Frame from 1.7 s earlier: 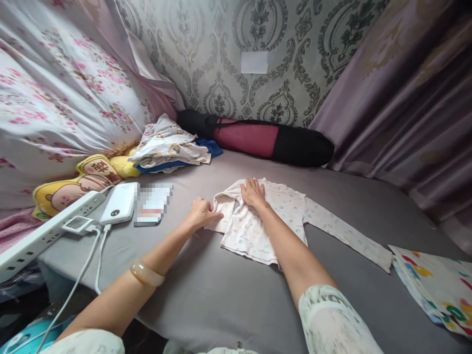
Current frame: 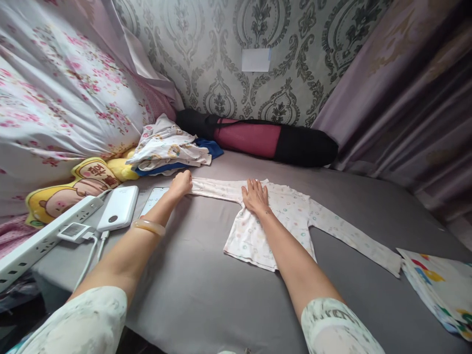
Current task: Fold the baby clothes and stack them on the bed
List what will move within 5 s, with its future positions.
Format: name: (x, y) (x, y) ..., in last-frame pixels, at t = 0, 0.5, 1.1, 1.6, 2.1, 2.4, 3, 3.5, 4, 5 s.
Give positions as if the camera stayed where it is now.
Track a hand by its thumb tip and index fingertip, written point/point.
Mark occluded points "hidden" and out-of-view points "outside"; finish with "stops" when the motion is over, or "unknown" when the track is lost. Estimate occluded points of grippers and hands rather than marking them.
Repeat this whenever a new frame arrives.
left hand: (189, 180)/(191, 179) (204, 179)/(206, 176) (225, 193)/(224, 184) (226, 206)/(219, 209) (237, 241)/(226, 243) (236, 236)/(225, 237) (241, 225)/(232, 221) (243, 206)/(238, 204) (240, 202)/(236, 208) (241, 205)/(241, 205)

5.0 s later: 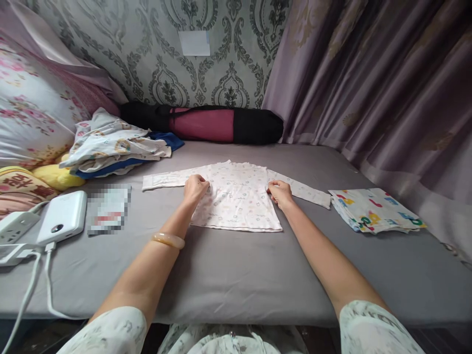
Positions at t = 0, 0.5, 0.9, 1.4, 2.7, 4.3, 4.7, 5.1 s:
left hand: (206, 186)/(206, 186) (205, 184)/(209, 181) (203, 185)/(207, 183) (232, 193)/(227, 182) (229, 221)/(228, 202) (270, 186)/(268, 172) (272, 189)/(270, 172) unknown
right hand: (268, 186)/(268, 185) (269, 187)/(266, 185) (270, 189)/(267, 187) (243, 191)/(251, 182) (242, 225)/(240, 208) (324, 174)/(328, 173) (304, 147)/(306, 149) (271, 147)/(276, 147)

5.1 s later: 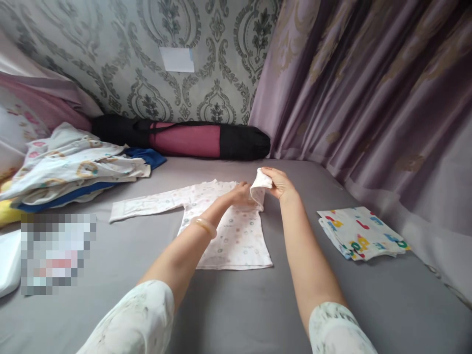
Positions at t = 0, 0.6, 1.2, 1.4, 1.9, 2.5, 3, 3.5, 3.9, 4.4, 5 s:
right hand: (257, 169)/(262, 169) (210, 189)/(213, 193) (260, 182)/(255, 181) (249, 190)/(247, 185) (236, 194)/(244, 186) unknown

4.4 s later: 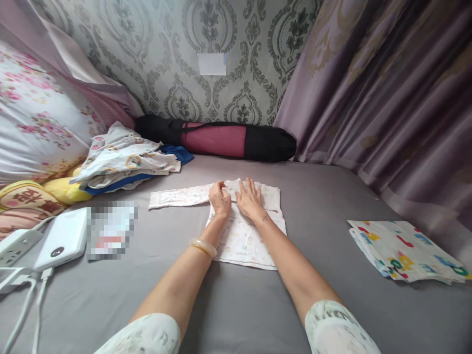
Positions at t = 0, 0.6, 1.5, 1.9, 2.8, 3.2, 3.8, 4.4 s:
left hand: (222, 192)/(225, 183) (210, 181)/(211, 175) unknown
right hand: (239, 193)/(242, 183) (222, 197)/(226, 187) (216, 194)/(218, 185) (210, 195)/(218, 185) (241, 184)/(238, 182) (262, 185)/(247, 184) (259, 187)/(259, 184) (268, 191)/(271, 176)

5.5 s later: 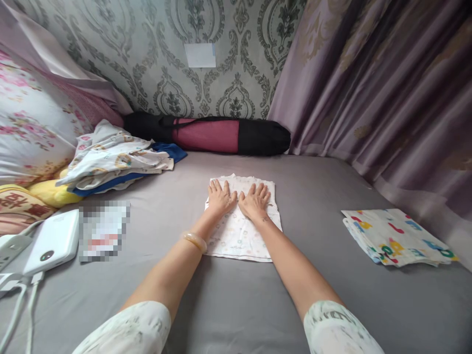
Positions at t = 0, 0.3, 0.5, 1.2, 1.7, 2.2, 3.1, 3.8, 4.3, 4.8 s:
pale patterned long-sleeve baby shirt: (240, 216) (242, 217) (243, 217) (242, 219) (242, 216) (242, 217) (241, 221) (242, 213) (243, 201) (244, 193)
left hand: (235, 193)/(225, 181) (237, 191)/(226, 184) (239, 188)/(236, 183) (240, 190)/(237, 179) (239, 189)/(237, 178) (214, 223)/(221, 213) (200, 248)/(200, 252) (202, 231)/(205, 231) (212, 189)/(213, 190) (214, 178)/(217, 178)
right hand: (242, 193)/(255, 185) (248, 189)/(253, 186) (253, 186)/(252, 181) (248, 190)/(249, 180) (249, 188)/(249, 178) (273, 228)/(264, 215) (291, 259)/(278, 260) (287, 239)/(279, 239) (280, 198)/(277, 197) (275, 184)/(275, 183)

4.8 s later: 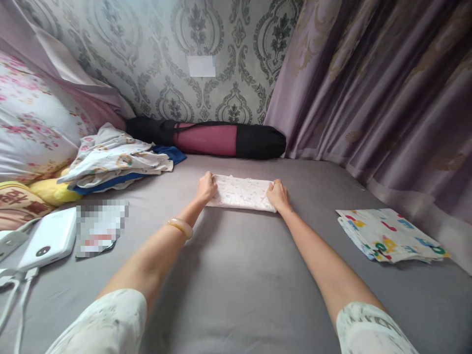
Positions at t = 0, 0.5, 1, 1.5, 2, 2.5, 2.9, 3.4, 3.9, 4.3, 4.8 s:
left hand: (213, 178)/(215, 179) (214, 178)/(214, 178) (214, 179)/(213, 180) (225, 179)/(222, 177) (238, 191)/(236, 183) (231, 191)/(226, 182) (225, 189)/(220, 181) (226, 189)/(221, 181) (230, 191)/(226, 182) (236, 191)/(232, 182) (235, 190)/(232, 183)
right hand: (271, 185)/(272, 184) (270, 181)/(271, 183) (269, 184)/(272, 185) (265, 180)/(267, 180) (240, 193)/(238, 184) (250, 190)/(254, 182) (255, 191)/(259, 184) (255, 190)/(259, 183) (253, 190)/(261, 183) (247, 188)/(248, 181) (239, 187)/(240, 180)

